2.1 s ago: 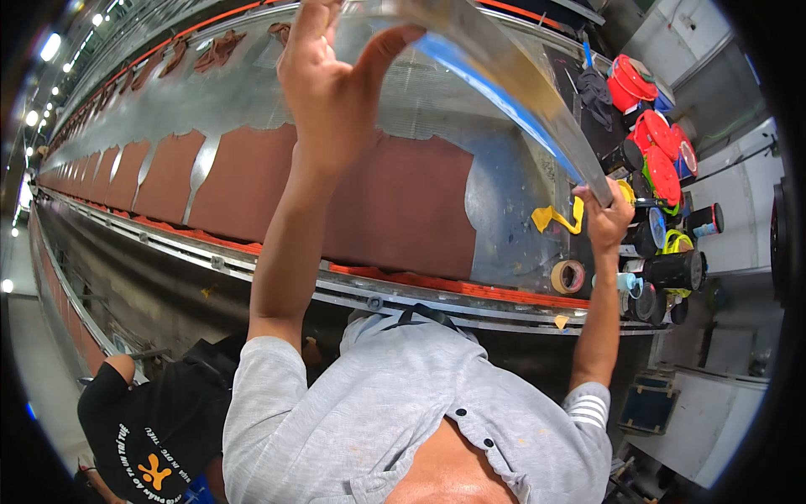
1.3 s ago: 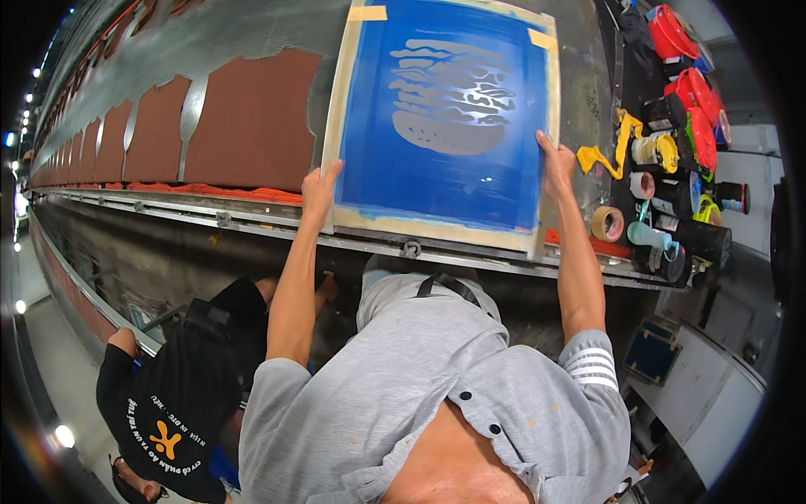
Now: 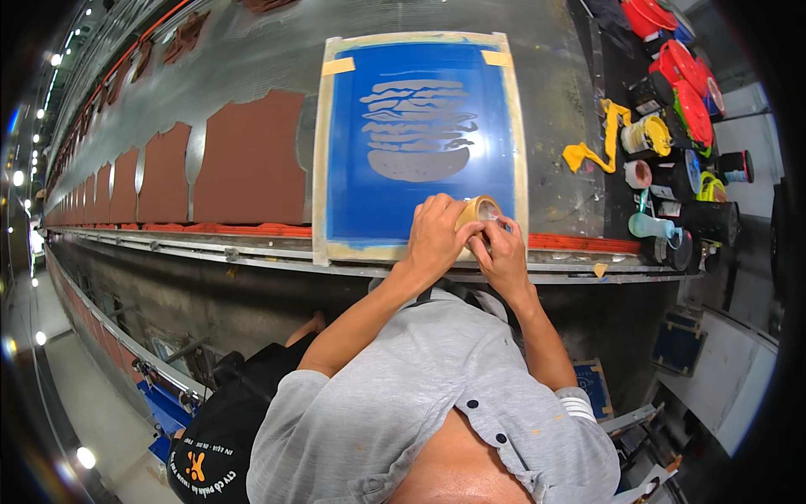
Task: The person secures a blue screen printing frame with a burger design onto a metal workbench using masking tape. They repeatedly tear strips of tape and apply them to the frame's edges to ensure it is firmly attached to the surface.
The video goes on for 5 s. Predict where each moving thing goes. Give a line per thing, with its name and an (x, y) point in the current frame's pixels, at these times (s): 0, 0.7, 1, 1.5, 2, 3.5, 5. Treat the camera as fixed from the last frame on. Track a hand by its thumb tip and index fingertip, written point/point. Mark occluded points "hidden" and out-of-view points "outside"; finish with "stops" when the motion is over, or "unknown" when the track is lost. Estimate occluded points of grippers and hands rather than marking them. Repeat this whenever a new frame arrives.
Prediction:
masking tape roll: (480, 218) (415, 239) (461, 216) (450, 215) (450, 215) (595, 212) (597, 211)
masking tape strip: hidden (343, 235) (319, 220) (325, 229) stops
left hand: (475, 225)/(464, 207) (327, 217)/(325, 220) (296, 215)/(294, 219) (312, 221)/(313, 226) (262, 214)/(257, 213) (485, 212)/(482, 210) (474, 242)/(456, 205)
right hand: (474, 236)/(477, 231) (404, 214)/(421, 234) (450, 211)/(459, 216) (362, 226)/(373, 231) (371, 237)/(382, 233) (597, 202)/(598, 208) (570, 234)/(576, 228)

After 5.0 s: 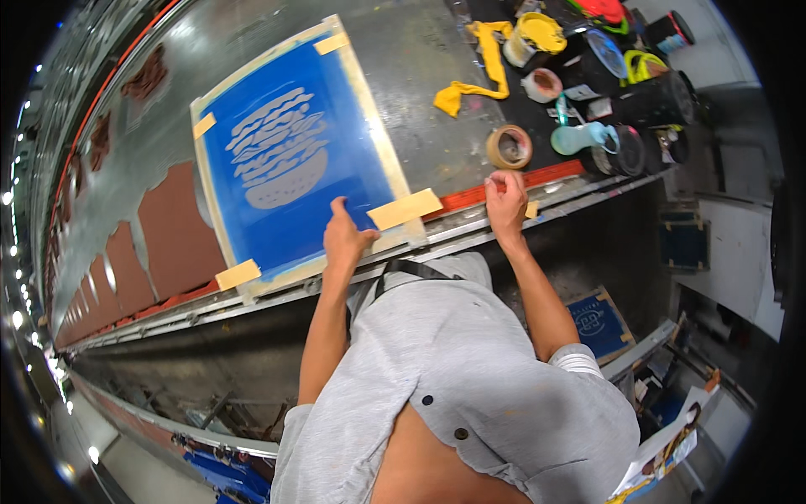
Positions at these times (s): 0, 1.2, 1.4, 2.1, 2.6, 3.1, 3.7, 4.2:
masking tape roll: (509, 147) (440, 218) (447, 209) (454, 200) (451, 201) (515, 148) (506, 160) (506, 160)
small masking tape piece: hidden (408, 216) (407, 208) (409, 209) (409, 207) (287, 185) (362, 196) (360, 207)
left hand: (379, 232)/(347, 203) (399, 209)/(397, 200) (382, 203)/(379, 197) (379, 197)/(378, 197) (380, 196)/(379, 195) (314, 206)/(276, 175) (378, 213)/(349, 183) (310, 201)/(326, 174)
right hand: (485, 184)/(491, 174) (428, 223)/(436, 215) (431, 209)/(448, 205) (437, 189)/(453, 198) (439, 187)/(457, 196) (499, 150)/(507, 144) (402, 217)/(400, 215) (379, 207)/(376, 206)

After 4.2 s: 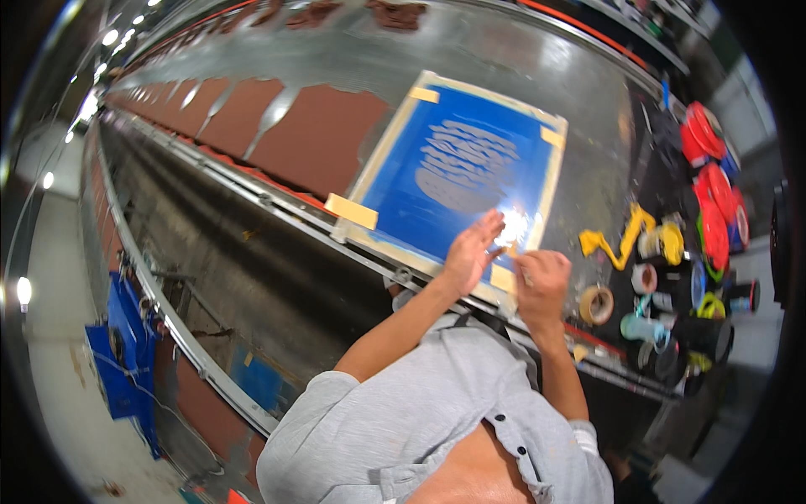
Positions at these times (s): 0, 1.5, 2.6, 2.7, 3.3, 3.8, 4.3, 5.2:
small masking tape piece: (513, 253) (506, 276) (507, 278) (509, 282) (516, 272) (514, 268) (515, 276) (503, 283)
left hand: (482, 220)/(495, 213) (501, 267)/(503, 272) (504, 271)/(503, 277) (504, 271)/(504, 277) (507, 270)/(511, 274) (506, 267)/(508, 272) (510, 270)/(515, 269) (499, 274)/(501, 277)
right hand: (523, 264)/(524, 261) (515, 261)/(525, 266) (518, 276)/(513, 278) (518, 275)/(513, 278) (517, 276)/(517, 270) (517, 271)/(514, 265) (522, 274)/(515, 271) (510, 284)/(508, 279)

